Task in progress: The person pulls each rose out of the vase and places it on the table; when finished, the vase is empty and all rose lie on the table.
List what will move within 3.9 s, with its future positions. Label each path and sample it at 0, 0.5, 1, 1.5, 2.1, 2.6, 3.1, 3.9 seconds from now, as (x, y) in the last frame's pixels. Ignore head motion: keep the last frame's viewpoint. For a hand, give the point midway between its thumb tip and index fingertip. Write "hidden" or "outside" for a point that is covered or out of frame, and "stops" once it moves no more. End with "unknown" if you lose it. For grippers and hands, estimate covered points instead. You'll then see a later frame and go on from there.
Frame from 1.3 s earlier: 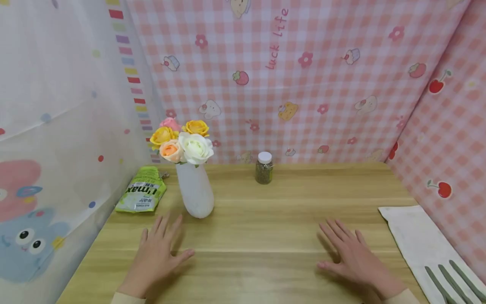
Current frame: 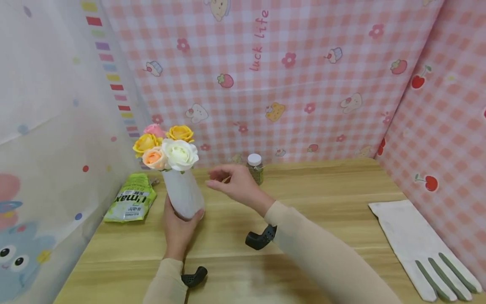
white rose: (180, 155) (180, 155) (179, 153) (176, 148) (182, 144) (190, 135) (200, 125) (210, 118)
right hand: (209, 177) (189, 173) (182, 167) (178, 160) (183, 154) (185, 144) (190, 138) (194, 130)

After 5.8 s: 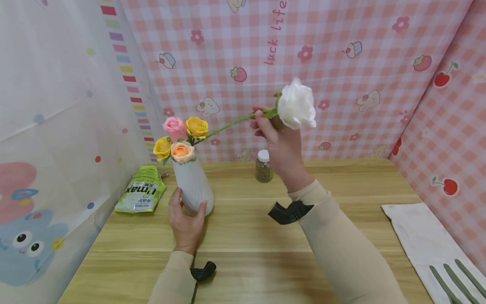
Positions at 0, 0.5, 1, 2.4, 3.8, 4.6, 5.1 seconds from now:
white rose: (296, 105) (368, 137) (347, 170) (343, 184) (345, 184) (332, 187) (353, 183)
right hand: (256, 111) (323, 144) (326, 184) (343, 204) (346, 204) (335, 208) (351, 204)

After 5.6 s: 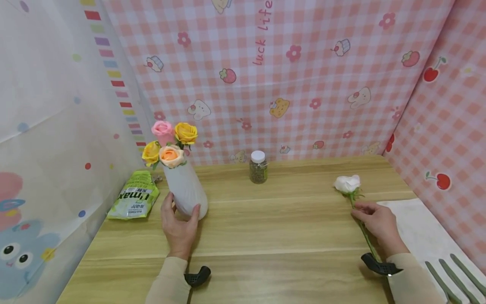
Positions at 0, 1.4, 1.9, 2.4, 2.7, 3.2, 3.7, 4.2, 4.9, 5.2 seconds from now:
yellow rose: (185, 133) (185, 133) (185, 133) (187, 133) (187, 132) (196, 120) (189, 130) (197, 118) (262, 102) (295, 115)
right hand: (346, 205) (245, 166) (190, 154) (186, 152) (185, 149) (187, 138) (182, 145) (186, 137) (235, 119) (265, 125)

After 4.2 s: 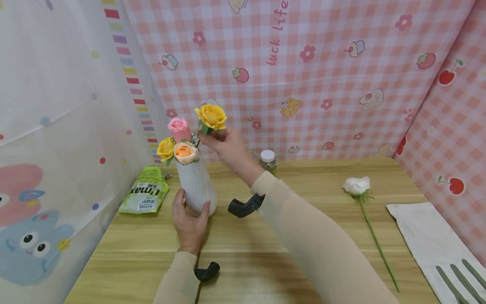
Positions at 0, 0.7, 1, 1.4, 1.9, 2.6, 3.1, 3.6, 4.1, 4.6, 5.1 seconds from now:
yellow rose: (211, 117) (277, 102) (309, 116) (331, 138) (348, 157) (345, 151) (346, 163) (339, 182) (337, 187) stops
right hand: (200, 134) (249, 118) (279, 124) (306, 150) (328, 172) (338, 173) (343, 181) (338, 196) (336, 200) (336, 200) (339, 197)

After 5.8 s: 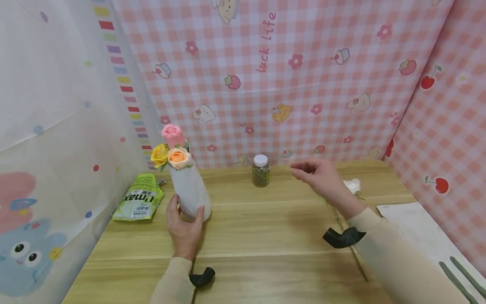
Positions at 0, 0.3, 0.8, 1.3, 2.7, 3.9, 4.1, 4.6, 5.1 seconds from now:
peach rose: (179, 158) (179, 158) (179, 158) (177, 157) (177, 150) (187, 149) (184, 144) (185, 132) (223, 115)
right hand: (287, 168) (238, 167) (187, 163) (181, 166) (181, 161) (186, 158) (184, 154) (185, 145) (208, 125)

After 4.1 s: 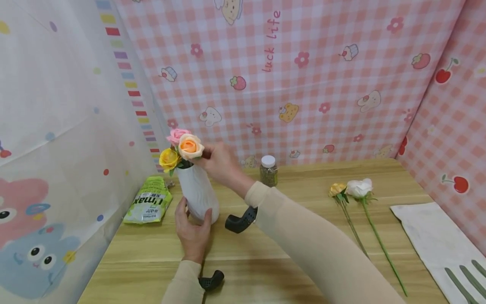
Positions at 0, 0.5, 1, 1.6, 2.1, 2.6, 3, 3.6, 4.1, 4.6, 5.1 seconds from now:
peach rose: (191, 147) (190, 135) (229, 116) (335, 127) (381, 164) (372, 162) (348, 154) (322, 173) (320, 178) (321, 183) (322, 187)
right hand: (191, 157) (191, 148) (214, 128) (302, 137) (344, 171) (339, 174) (332, 176) (316, 192) (317, 196) (319, 200) (319, 204)

